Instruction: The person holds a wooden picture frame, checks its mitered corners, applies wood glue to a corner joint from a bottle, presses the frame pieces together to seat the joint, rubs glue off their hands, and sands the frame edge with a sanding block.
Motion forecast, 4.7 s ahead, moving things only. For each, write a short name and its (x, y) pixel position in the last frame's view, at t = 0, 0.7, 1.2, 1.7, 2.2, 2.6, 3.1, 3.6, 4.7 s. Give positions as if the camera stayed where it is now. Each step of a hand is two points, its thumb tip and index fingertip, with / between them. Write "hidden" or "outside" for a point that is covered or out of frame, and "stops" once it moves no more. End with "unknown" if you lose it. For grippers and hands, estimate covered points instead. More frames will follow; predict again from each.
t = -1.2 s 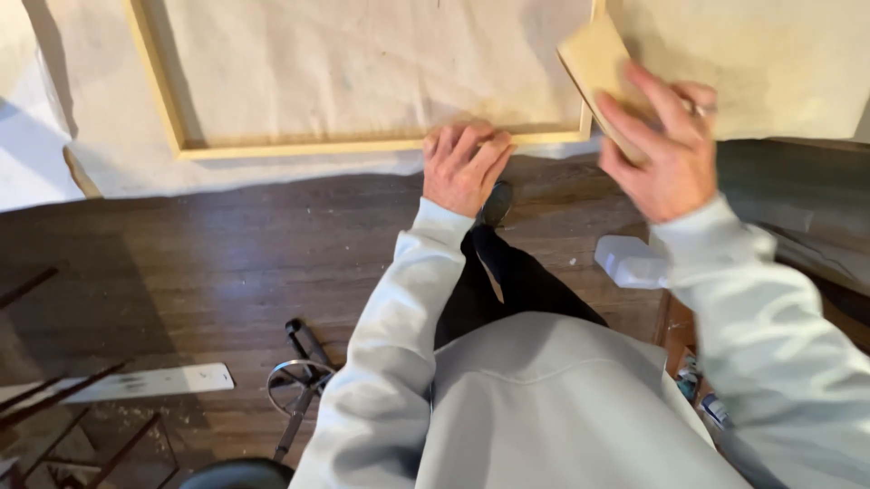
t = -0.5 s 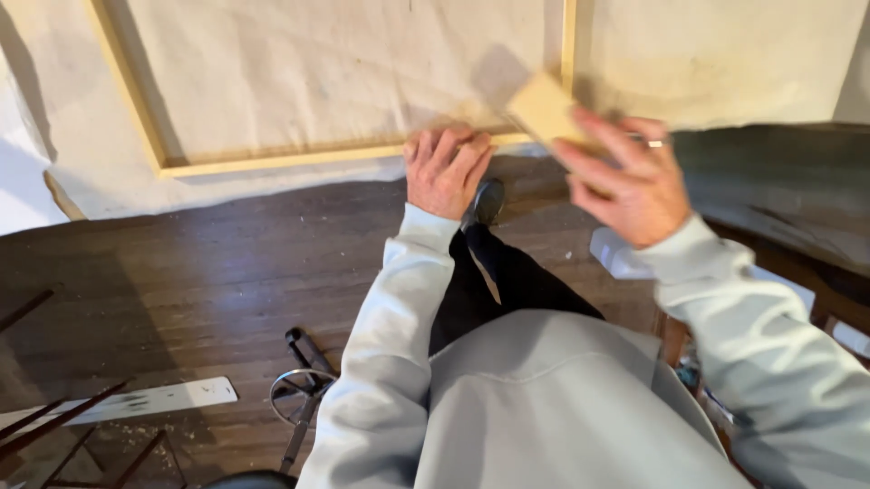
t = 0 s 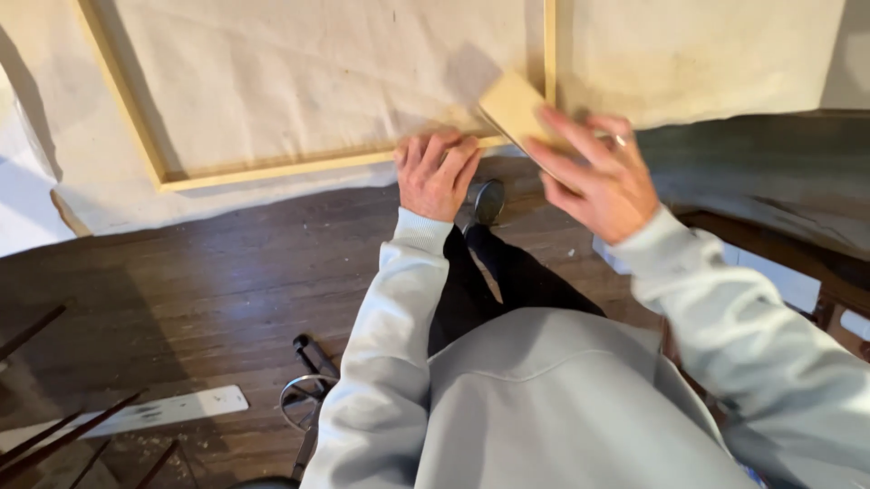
tan sanding block: (531, 126) (576, 97) (573, 101) (559, 105) (546, 130) (578, 89) (588, 104) (574, 118) (595, 80)
left hand: (477, 148)/(474, 141) (483, 149)/(479, 142) (483, 145)/(481, 139) (479, 142)/(474, 137) (480, 144)/(477, 137) (484, 145)/(479, 140) (477, 143)/(474, 134) (476, 146)/(470, 139) (490, 133)/(488, 122)
right hand: (561, 161)/(533, 136) (575, 147)/(552, 119) (574, 140)/(553, 120) (566, 144)/(547, 119) (558, 159)/(538, 136) (576, 147)/(554, 116) (600, 129)/(569, 110) (607, 131)/(565, 133) (579, 122)/(565, 100)

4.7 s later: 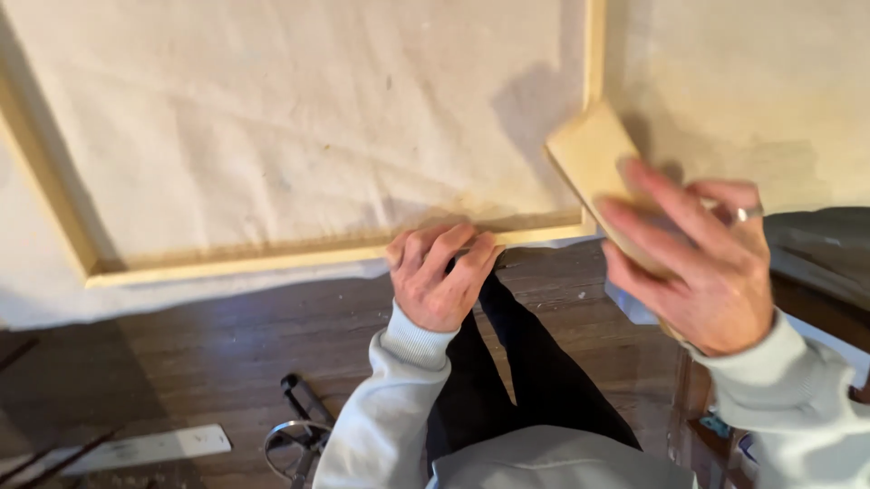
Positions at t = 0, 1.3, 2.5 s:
right hand: (598, 230)/(581, 217) (601, 221)/(585, 209) (630, 224)/(609, 211)

